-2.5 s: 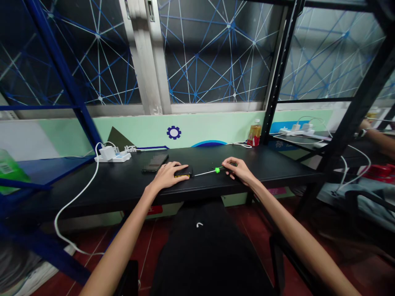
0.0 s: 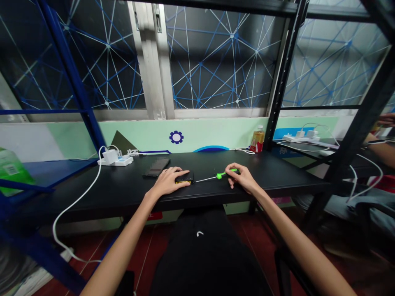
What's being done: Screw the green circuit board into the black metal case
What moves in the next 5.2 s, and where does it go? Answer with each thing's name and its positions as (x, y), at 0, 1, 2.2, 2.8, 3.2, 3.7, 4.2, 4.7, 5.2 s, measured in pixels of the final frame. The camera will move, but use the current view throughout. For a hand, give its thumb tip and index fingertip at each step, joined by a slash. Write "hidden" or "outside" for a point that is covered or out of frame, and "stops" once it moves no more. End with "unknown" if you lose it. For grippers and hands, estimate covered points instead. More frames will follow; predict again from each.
green and black screwdriver: (219, 176) (220, 177) (221, 174) (222, 171) (239, 162) (233, 169) (230, 171) (234, 173) (234, 173)
black metal case cover: (184, 176) (183, 176) (183, 176) (164, 178) (169, 177) (182, 177) (183, 176) (181, 161) (194, 176)
green circuit board on black base plate: (183, 182) (183, 182) hidden (163, 183) (167, 183) (181, 182) (185, 182) (186, 162) (200, 175)
left hand: (189, 183)/(189, 172) (189, 183)/(189, 172) (191, 180)/(191, 173) (194, 175)/(196, 177) (205, 173)/(208, 175) (198, 172)/(202, 161) (185, 184)/(189, 173) (177, 149)/(192, 151) (198, 167)/(202, 162)
right hand: (226, 171)/(227, 172) (227, 171)/(229, 172) (228, 171)/(232, 170) (230, 170)/(234, 168) (244, 161)/(248, 162) (234, 171)/(234, 170) (229, 172)/(232, 170) (216, 172)/(219, 174) (205, 180)/(209, 187)

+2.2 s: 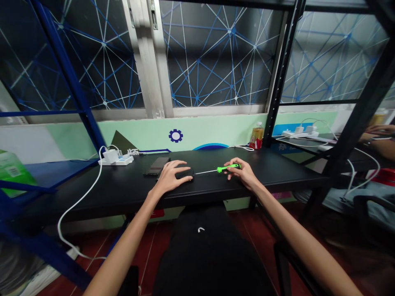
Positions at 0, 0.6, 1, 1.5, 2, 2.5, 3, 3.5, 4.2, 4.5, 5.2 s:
green and black screwdriver: (220, 170) (221, 167) (237, 158) (232, 165) (229, 167) stops
black metal case cover: (183, 173) (164, 176) (169, 174) (182, 174) (183, 173) (180, 159) (194, 173) (193, 174) (191, 169) (190, 170) (182, 173)
green circuit board on black base plate: hidden (164, 181) (167, 181) (181, 179) (186, 179) (185, 159) (199, 172) (200, 172) (209, 164) (209, 168) (214, 162)
left hand: (191, 177)/(191, 170) (194, 172)/(195, 174) (205, 170)/(207, 171) (198, 169)/(202, 158) (185, 181)/(189, 170) (177, 146)/(191, 148) (197, 164)/(201, 159) (199, 163)/(200, 160) (191, 158)/(193, 155) (192, 159)/(194, 156) (185, 163)/(186, 164)
right hand: (227, 168)/(232, 166) (229, 166)/(233, 164) (242, 157)/(246, 158) (233, 167)/(233, 166) (228, 169)/(231, 166) (215, 169)/(218, 170) (205, 176)/(208, 183) (205, 176)/(210, 183) (216, 168)/(221, 176) (215, 173)/(220, 178) (220, 167)/(225, 172)

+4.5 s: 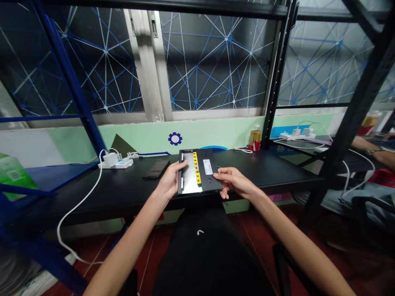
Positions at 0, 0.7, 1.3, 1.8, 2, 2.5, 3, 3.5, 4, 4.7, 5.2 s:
black metal case cover: (188, 173) (181, 176) (186, 166) (189, 165) stops
green circuit board on black base plate: (208, 170) (213, 165) (216, 168) (203, 169) (191, 168) (187, 170) (185, 162) (186, 179) (184, 181) (185, 178) (187, 178)
left hand: (190, 162)/(192, 159) (184, 165)/(185, 167) (188, 157)/(185, 161) (209, 182)/(203, 163) (201, 185)/(195, 167) (194, 173)/(192, 168) (170, 158)/(172, 159) (172, 173)/(171, 173) (170, 180)/(169, 179) (169, 184)/(170, 180) (153, 189)/(155, 188)
right hand: (213, 175)/(218, 180) (218, 169)/(223, 174) (221, 168)/(228, 172) (206, 168)/(209, 169) (190, 167)/(198, 166) (189, 159)/(192, 166) (201, 161)/(204, 159) (191, 186)/(194, 167) (188, 188)/(193, 174) (197, 171)/(198, 161) (228, 171)/(237, 173)

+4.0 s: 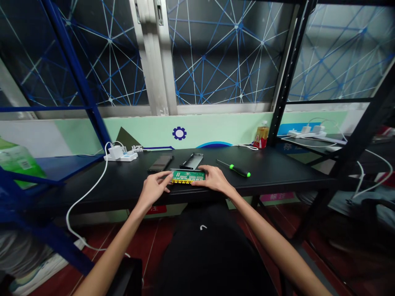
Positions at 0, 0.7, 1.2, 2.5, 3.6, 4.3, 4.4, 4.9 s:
green and black screwdriver: (233, 168) (233, 168) (232, 162) (228, 151) (219, 129) (247, 151) (245, 151) (243, 150)
left hand: (174, 174)/(173, 173) (173, 179)/(174, 175) (157, 183)/(159, 182) unknown
right hand: (192, 183)/(197, 169) (201, 166)/(202, 156) (233, 167)/(242, 170) (235, 167)/(241, 171) (232, 130)/(234, 135) (258, 146)/(257, 150) (257, 146)/(256, 149) (256, 145)/(254, 148)

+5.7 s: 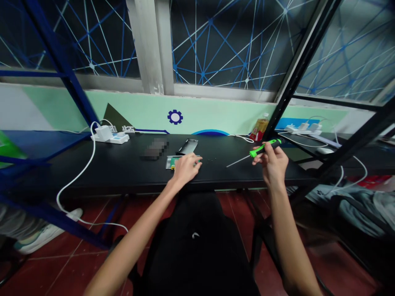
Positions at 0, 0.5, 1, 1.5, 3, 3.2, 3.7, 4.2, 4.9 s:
green and black screwdriver: (254, 154) (207, 139) (207, 141) (206, 140) (205, 140) (202, 140) (200, 137) (196, 140) (197, 137)
left hand: (200, 163)/(202, 160) (184, 172)/(186, 163) (183, 171)/(186, 163) stops
right hand: (265, 144)/(263, 147) (208, 129)/(211, 130) (207, 131)/(212, 135) (207, 131)/(211, 133) (206, 132)/(210, 134) (203, 133)/(204, 127) (198, 125)/(201, 125) (192, 129)/(194, 128) (195, 127)/(194, 126)

